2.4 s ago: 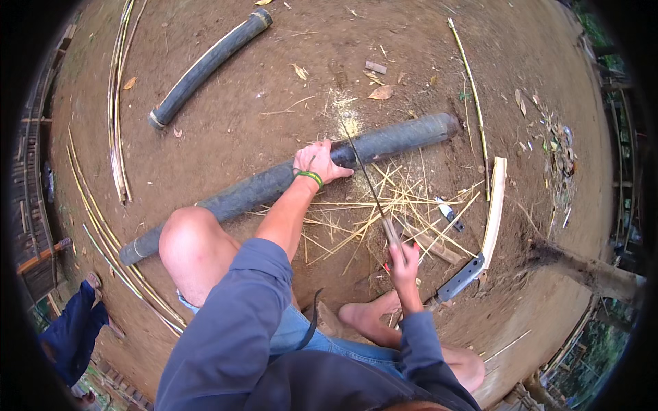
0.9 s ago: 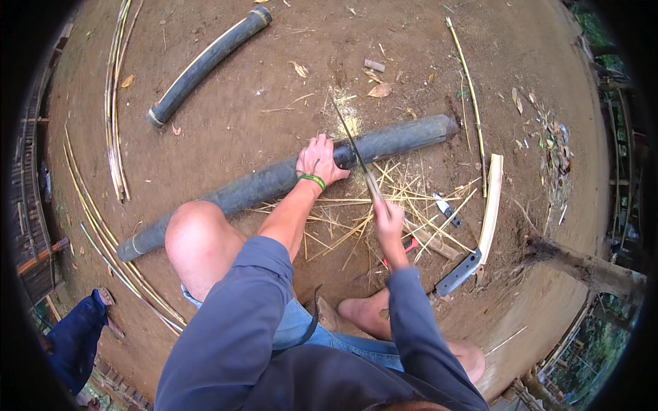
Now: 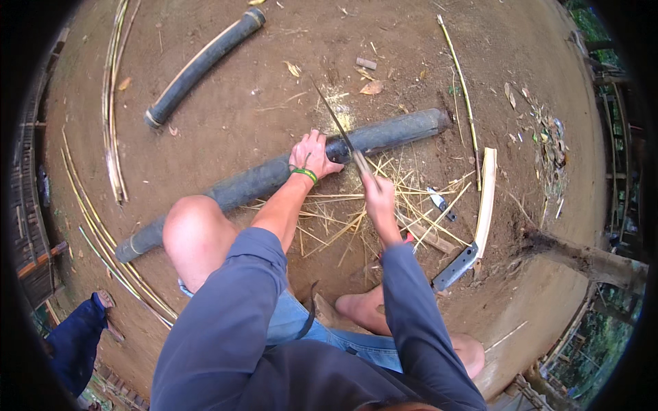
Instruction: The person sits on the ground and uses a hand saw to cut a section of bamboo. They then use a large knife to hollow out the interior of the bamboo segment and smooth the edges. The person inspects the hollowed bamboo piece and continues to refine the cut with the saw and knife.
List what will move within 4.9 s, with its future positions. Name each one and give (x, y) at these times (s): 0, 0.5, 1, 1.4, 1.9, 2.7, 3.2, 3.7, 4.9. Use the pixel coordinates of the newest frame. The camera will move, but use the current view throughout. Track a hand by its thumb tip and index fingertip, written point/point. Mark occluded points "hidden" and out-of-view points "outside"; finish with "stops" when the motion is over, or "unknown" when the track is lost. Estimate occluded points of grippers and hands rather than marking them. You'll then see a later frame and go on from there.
long dark bamboo pole: (273, 175) (269, 172) (268, 177) (271, 177) (265, 176) (265, 173) (261, 173) stops
hand saw with wooden handle: (344, 136) (340, 128) (348, 154) (342, 139) (350, 161) (344, 146) (353, 178) (356, 175) (351, 170)
left hand: (341, 167)/(323, 143) (337, 165)/(320, 140) (336, 169)/(319, 145) (337, 171)/(323, 146) (333, 167)/(317, 141) (335, 165)/(321, 138) (332, 165)/(316, 139) (327, 164)/(314, 139) (326, 163)/(316, 134)
right hand: (368, 178)/(368, 190) (362, 169)/(362, 180) (368, 205)/(367, 218) (360, 180)/(360, 194) (368, 212)/(366, 218) (362, 191)/(360, 201) (374, 238)/(371, 245) (377, 232)/(374, 244) (369, 224)/(366, 235)

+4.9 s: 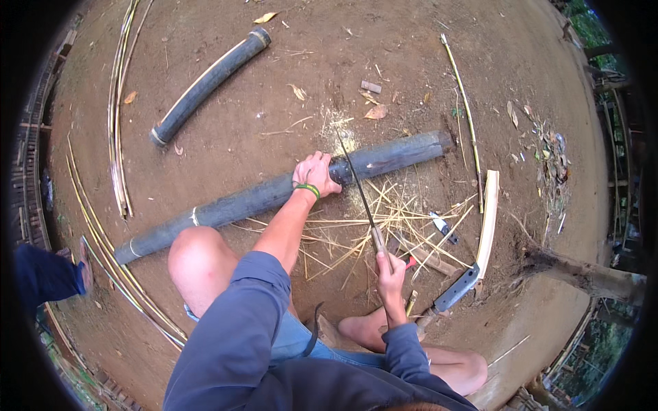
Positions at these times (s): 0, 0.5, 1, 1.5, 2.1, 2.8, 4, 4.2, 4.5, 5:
long dark bamboo pole: (273, 192) (275, 192) (285, 206) (282, 206) (283, 203) (283, 200) (282, 194) (278, 191) stops
hand saw with wooden handle: (363, 197) (365, 193) (365, 190) (373, 222) (363, 185) (365, 186) (375, 196) (365, 189) (357, 167) (361, 191)
left hand: (338, 188)/(329, 159) (340, 190)/(329, 162) (348, 203)/(337, 173) (345, 203)/(333, 176) (346, 201)/(338, 171) (348, 196)/(338, 173) (346, 190)/(336, 155) (346, 189)/(332, 153) (344, 181)/(332, 157) (340, 182)/(328, 162)
right hand: (378, 251)/(375, 262) (385, 245)/(380, 254) (385, 233)/(382, 250) (388, 276)/(386, 282) (379, 228)/(380, 242) (380, 234)/(379, 245) (387, 251)/(384, 259) (379, 239)/(377, 250) (372, 211)/(371, 225) (379, 244)/(374, 250)

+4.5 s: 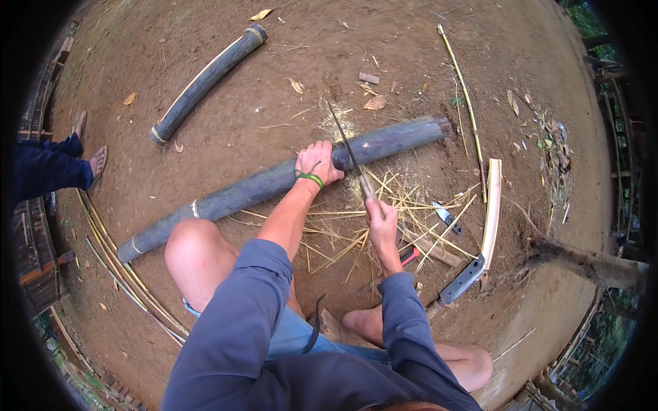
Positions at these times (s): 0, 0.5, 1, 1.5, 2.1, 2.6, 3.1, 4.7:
long dark bamboo pole: (273, 181) (270, 182) (274, 191) (279, 195) (284, 213) stops
hand saw with wooden handle: (352, 156) (356, 180) (355, 172) (367, 169) (370, 203) (368, 203) (366, 206) (381, 206)
left hand: (339, 172)/(327, 148) (336, 172)/(323, 153) (343, 183)/(331, 161) (346, 191)/(336, 161) (349, 207)/(339, 182) (349, 205)/(337, 181) (348, 207)/(338, 182) (335, 197)/(330, 173)
right hand: (368, 199)/(369, 214) (378, 232)/(373, 239) (373, 222)/(371, 238) (388, 198)/(387, 218) (388, 248)/(387, 263) (387, 257)/(387, 268) (380, 253)/(383, 265) (397, 248)/(397, 245)

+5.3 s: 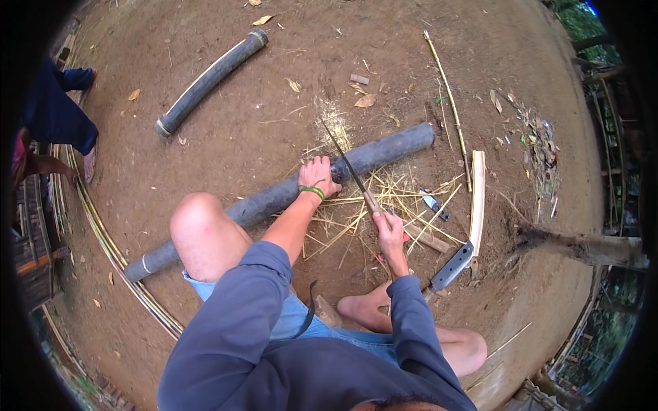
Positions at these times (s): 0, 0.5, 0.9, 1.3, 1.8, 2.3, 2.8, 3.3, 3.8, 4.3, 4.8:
long dark bamboo pole: (278, 196) (273, 191) (275, 179) (277, 184) (278, 199) (271, 199) (289, 189) (292, 187) (295, 199) (277, 182) (278, 184)
hand saw with wooden handle: (354, 174) (351, 171) (347, 158) (350, 165) (369, 208) (362, 184) (473, 160) (416, 154) (426, 165) (454, 155) (412, 159)
left hand: (338, 187)/(325, 163) (334, 181)/(320, 162) (330, 173)/(319, 151) (331, 174)/(322, 152) (337, 191)/(325, 160) (337, 188)/(326, 164) (351, 184)/(340, 152) (342, 189)/(330, 165) (351, 198)/(339, 167) (336, 190)/(336, 150) (332, 186)/(328, 158)
right hand: (375, 212)/(375, 225) (368, 211)/(368, 223) (365, 200)/(366, 213) (366, 209)/(364, 217) (376, 238)/(379, 246) (385, 231)/(380, 244) (452, 239)/(436, 249) (422, 214)/(411, 228) (426, 220)/(416, 234) (445, 227)/(432, 239) (418, 218)/(409, 230)

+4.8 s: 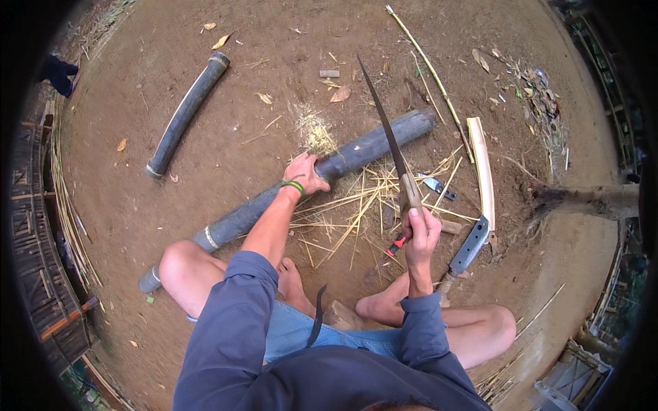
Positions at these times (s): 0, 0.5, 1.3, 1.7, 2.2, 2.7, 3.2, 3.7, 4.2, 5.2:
long dark bamboo pole: (271, 200) (265, 204) (280, 203) (276, 200) (272, 194) (275, 194) (282, 199) (284, 202) (256, 214) (241, 212)
hand saw with wooden handle: (394, 147) (403, 144) (370, 168) (353, 182) (355, 188) (449, 188) (475, 176) stops
short dark bamboo offcut: hidden hidden hidden hidden hidden hidden hidden hidden (407, 144) (412, 78)
left hand: (325, 190)/(316, 162) (326, 197)/(315, 163) (337, 197)/(322, 167) (333, 191)/(321, 166) (325, 179)/(312, 156) (326, 182)/(312, 157) (333, 191)/(318, 169) (337, 193)/(324, 168) (338, 186)/(321, 163) (314, 189)/(301, 157)
right hand: (413, 209)/(407, 223) (423, 208)/(414, 225) (389, 213)/(387, 226) (379, 229)/(381, 241) (380, 231)/(381, 242) (438, 231)/(439, 237) (430, 139)/(449, 133) (441, 126)/(458, 130) (429, 124)/(450, 129) (444, 245)/(449, 232)

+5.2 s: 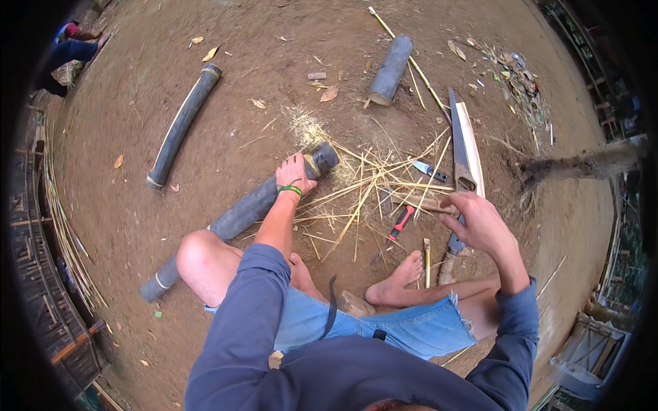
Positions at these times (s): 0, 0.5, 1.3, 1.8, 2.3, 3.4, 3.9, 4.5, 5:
long dark bamboo pole: (245, 213) (248, 234) (260, 237) (264, 232) (254, 226) (83, 101) hidden outside (448, 38)
large knife with perforated blade: (454, 245) (454, 245) (454, 245) (454, 245) (466, 237) (535, 209) (617, 231) hidden hidden
left hand: (314, 184)/(298, 155) (323, 210)/(311, 180) (323, 216)/(315, 189) (331, 212)/(315, 179) (327, 201)/(311, 174) unknown
right hand: (443, 215)/(446, 203) (439, 248)/(445, 228) (427, 244)/(433, 224) (444, 222)/(444, 220) (445, 269)/(455, 265) (503, 195)/(503, 198) (511, 182)/(510, 163) (505, 249)/(506, 186) unknown

